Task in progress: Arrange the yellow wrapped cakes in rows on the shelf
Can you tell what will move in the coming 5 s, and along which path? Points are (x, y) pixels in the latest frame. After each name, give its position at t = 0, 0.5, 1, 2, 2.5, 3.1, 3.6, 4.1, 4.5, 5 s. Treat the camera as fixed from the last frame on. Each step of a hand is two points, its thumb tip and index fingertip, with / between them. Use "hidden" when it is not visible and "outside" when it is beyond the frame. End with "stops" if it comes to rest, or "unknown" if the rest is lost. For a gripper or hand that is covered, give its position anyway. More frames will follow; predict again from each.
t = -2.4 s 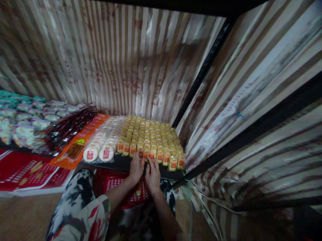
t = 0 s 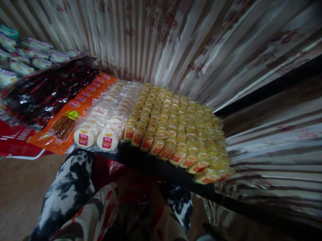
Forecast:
yellow wrapped cake with red label: hidden hidden (137, 171) (125, 187) (128, 185) (143, 175) (127, 144) (128, 135) stops

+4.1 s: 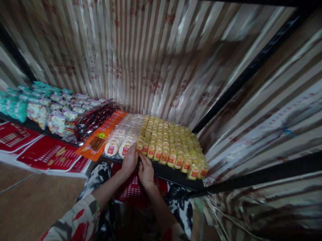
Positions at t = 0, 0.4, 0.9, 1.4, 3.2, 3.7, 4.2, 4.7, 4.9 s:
left hand: (136, 151)/(137, 143) (134, 157)/(139, 149) (135, 160)/(138, 151) (136, 161)/(139, 151) unknown

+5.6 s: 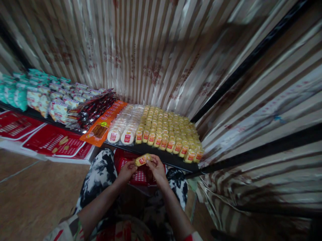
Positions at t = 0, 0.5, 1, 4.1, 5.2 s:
yellow wrapped cake with red label: (143, 160) (147, 142) (146, 139) stops
left hand: (137, 167)/(136, 163) (138, 151)/(140, 144) (139, 148)/(142, 141) unknown
right hand: (147, 160)/(149, 156) (149, 143)/(150, 138) (149, 142)/(150, 134) (153, 167)/(151, 165) (151, 166)/(150, 164)

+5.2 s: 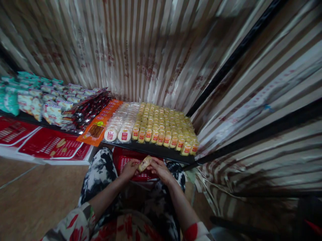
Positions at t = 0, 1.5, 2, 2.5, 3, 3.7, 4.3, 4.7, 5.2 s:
yellow wrapped cake with red label: (145, 163) (144, 151) (151, 139) (150, 138) (149, 138) (149, 137) (149, 137) (150, 135) (150, 135)
left hand: (139, 164)/(140, 163) (142, 153)/(142, 146) (148, 143)/(149, 134) (144, 147)/(149, 141) (143, 150)/(148, 143) (141, 148)/(147, 140) (139, 147)/(143, 138) (144, 145)/(150, 140) (144, 146)/(150, 141)
right hand: (149, 161)/(148, 160) (149, 155)/(151, 154) (150, 146)/(153, 138) (150, 143)/(153, 141) (150, 144)/(150, 141) (150, 144)/(149, 139) (150, 144)/(149, 138) (151, 144)/(149, 139) (152, 145)/(150, 141)

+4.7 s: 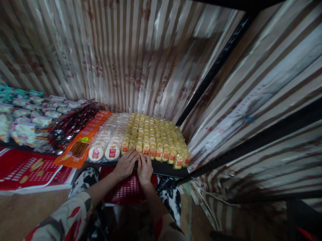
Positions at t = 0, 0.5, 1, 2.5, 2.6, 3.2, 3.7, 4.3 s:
yellow wrapped cake with red label: (152, 153) (152, 153) hidden (154, 157) (149, 155) (146, 154) (147, 153) (146, 151)
left hand: (133, 162)/(139, 155) (133, 163)/(140, 156) (135, 163)/(140, 156) (136, 165)/(139, 157) (136, 165)/(139, 157) (135, 164)/(139, 156) (135, 164)/(139, 156) (139, 166)/(146, 160)
right hand: (140, 159)/(139, 153) (142, 161)/(140, 156) (145, 151)/(145, 142) (154, 161)/(162, 154) (147, 159)/(153, 152) (145, 157)/(145, 155) (146, 156)/(145, 155) (149, 158)/(146, 155)

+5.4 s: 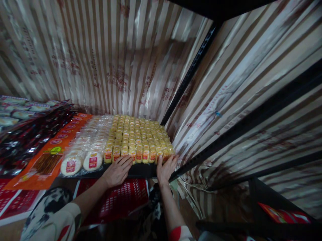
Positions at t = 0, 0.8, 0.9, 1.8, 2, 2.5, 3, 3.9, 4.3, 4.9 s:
left hand: (128, 172)/(134, 164) (129, 173)/(134, 164) (129, 173)/(134, 164) (160, 137)/(158, 132) (161, 139)/(158, 135) (167, 139)/(165, 134) (170, 142)/(170, 136) (129, 178)/(138, 168) (128, 172)/(135, 163) (129, 172)/(133, 163)
right hand: (161, 156)/(173, 153) (162, 152)/(175, 152) (162, 152)/(175, 152) (164, 153)/(176, 152) (165, 152)/(175, 152) (166, 154)/(175, 152) (168, 154)/(175, 152) (168, 157)/(179, 154) (143, 150)/(147, 140) (118, 131)/(121, 125)

